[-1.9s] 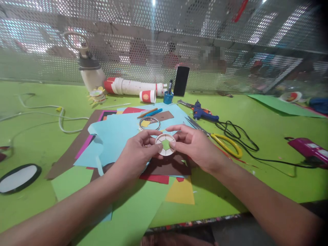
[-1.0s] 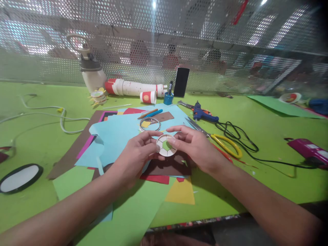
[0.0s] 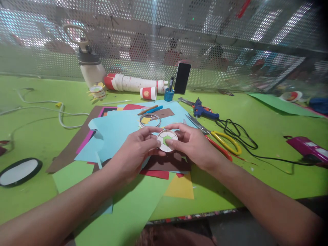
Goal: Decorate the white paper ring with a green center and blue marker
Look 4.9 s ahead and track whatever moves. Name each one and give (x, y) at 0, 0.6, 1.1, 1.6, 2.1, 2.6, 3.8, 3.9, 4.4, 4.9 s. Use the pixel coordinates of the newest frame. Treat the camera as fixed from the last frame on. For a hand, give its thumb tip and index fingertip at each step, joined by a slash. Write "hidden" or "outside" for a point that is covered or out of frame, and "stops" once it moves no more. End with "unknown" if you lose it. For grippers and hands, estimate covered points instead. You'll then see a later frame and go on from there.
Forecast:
left hand: (167, 141)/(167, 132) (165, 142)/(165, 131) (166, 144)/(166, 131) (166, 144)/(166, 131) (168, 142)/(167, 132) (166, 144)/(167, 133) (163, 140)/(160, 129) (164, 141)/(161, 130) (162, 139)/(163, 136) (170, 147)/(162, 131)
right hand: (164, 141)/(164, 131) (167, 141)/(166, 130) (164, 138)/(164, 131) (162, 141)/(161, 133) (159, 146)/(160, 133) (164, 137)/(161, 133) (169, 133)/(168, 125) (168, 137)/(167, 126) (171, 134)/(167, 131) (169, 141)/(162, 135)

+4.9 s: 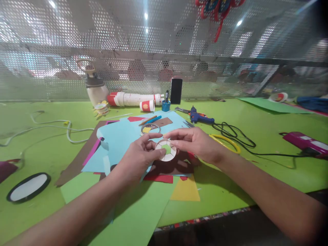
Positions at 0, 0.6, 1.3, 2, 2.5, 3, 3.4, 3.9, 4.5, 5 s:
white paper ring with green hexagon center: (166, 150) (166, 154) (163, 145) (166, 149) (167, 149) (128, 114) (131, 124) (155, 131) (156, 137) (158, 144)
left hand: (171, 149)/(163, 136) (173, 152)/(166, 138) (160, 136)/(162, 133) (164, 153)/(168, 138) (174, 161)/(169, 139) (137, 112)/(135, 117) (142, 120)/(136, 125) (166, 133)/(158, 130) (164, 142)/(158, 135) (164, 149)/(157, 144)
right hand: (169, 144)/(162, 140) (169, 147)/(162, 141) (167, 143)/(165, 135) (167, 142)/(165, 140) (168, 136)/(164, 133) (160, 161)/(154, 152) (153, 175)/(150, 161) (151, 173)/(149, 157) (167, 132)/(168, 129) (172, 92)/(174, 90)

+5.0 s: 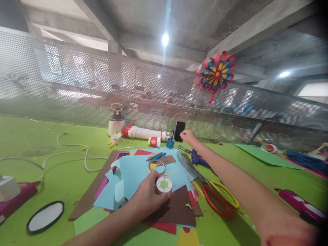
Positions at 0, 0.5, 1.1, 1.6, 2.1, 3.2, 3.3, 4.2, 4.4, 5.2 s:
white paper ring with green hexagon center: (164, 184) (162, 187) (163, 186) (162, 181) (162, 182) (159, 179) (159, 180) (166, 181) stops
blue hot glue gun: (197, 159) (197, 159) (197, 159) (196, 159) (196, 159) (205, 161) (205, 162) (197, 169) stops
left hand: (170, 191)/(163, 184) (165, 193)/(163, 185) (168, 193)/(162, 182) (169, 189)/(161, 176) (168, 190)/(163, 172) (166, 186)/(158, 177) (166, 187)/(159, 178) (171, 194)/(168, 175) (172, 194)/(169, 176) (173, 193)/(170, 174)

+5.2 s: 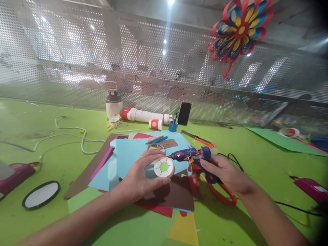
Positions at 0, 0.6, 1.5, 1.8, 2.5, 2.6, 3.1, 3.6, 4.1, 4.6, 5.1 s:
white paper ring with green hexagon center: (164, 167) (164, 169) (165, 168) (166, 170) (164, 168) (165, 167) (166, 164) (162, 161) (170, 179) (172, 188) (175, 195)
blue hot glue gun: (197, 158) (199, 154) (199, 155) (199, 155) (199, 154) (199, 154) (199, 154) (195, 156) (207, 144) (201, 145) (199, 154)
left hand: (169, 180)/(168, 159) (170, 183)/(168, 163) (169, 182)/(169, 159) (171, 183)/(170, 160) (169, 180)/(167, 161) (170, 180)/(168, 161) (169, 172)/(173, 158) (165, 166)/(174, 154) (176, 194)/(177, 176) (176, 206)/(178, 181) (179, 220)/(185, 189)
right hand: (198, 163)/(191, 169) (201, 157)/(193, 165) (200, 159)/(192, 165) (199, 159)/(191, 164) (201, 158)/(192, 164) (201, 157)/(192, 164) (199, 157)/(189, 161) (195, 159)/(185, 163) (211, 144)/(201, 150) (199, 145)/(200, 142) (189, 154)/(186, 153)

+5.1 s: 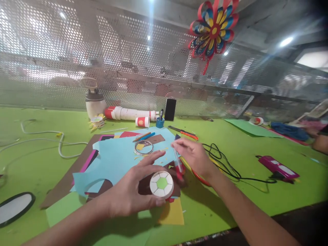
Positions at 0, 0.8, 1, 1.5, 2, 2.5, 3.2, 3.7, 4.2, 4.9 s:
white paper ring with green hexagon center: (162, 184) (159, 182) (158, 180) (154, 166) (158, 180) (156, 173) (153, 168) (153, 169) (154, 168) (154, 176)
left hand: (166, 205)/(171, 178) (162, 197)/(168, 173) (160, 195)/(167, 173) (160, 172)/(162, 162) (160, 192)/(166, 173) (158, 183)/(162, 167) (157, 177)/(159, 163) (155, 178)/(158, 163) (156, 178)/(159, 164) (153, 193)/(163, 171)
right hand: (174, 146)/(172, 146) (186, 149)/(189, 155) (216, 169)/(225, 180) (238, 201)/(232, 201) (237, 188)/(227, 197) (202, 148)/(200, 157) (180, 140)/(181, 145) (182, 139)/(179, 143) (184, 136)/(180, 139) (175, 148)/(164, 141)

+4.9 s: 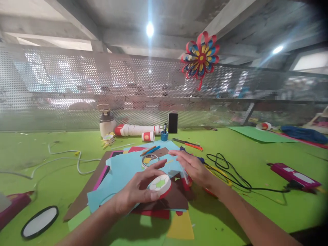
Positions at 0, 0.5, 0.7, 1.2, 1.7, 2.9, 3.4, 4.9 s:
white paper ring with green hexagon center: (160, 185) (169, 214) (165, 205) (163, 196) (164, 200) (157, 169) (158, 175) (161, 175)
left hand: (160, 200)/(168, 181) (161, 231)/(182, 201) (159, 225)/(178, 194) (159, 218)/(172, 187) (158, 219)/(173, 189) (162, 178)/(157, 164) (162, 182)/(157, 169) (163, 183)/(160, 166)
right hand: (178, 158)/(168, 153) (165, 180)/(157, 164) (177, 157)/(169, 156) (180, 154)/(172, 150) (173, 163)/(169, 160) (188, 149)/(187, 147) (188, 155)/(187, 150) (169, 170)/(166, 159)

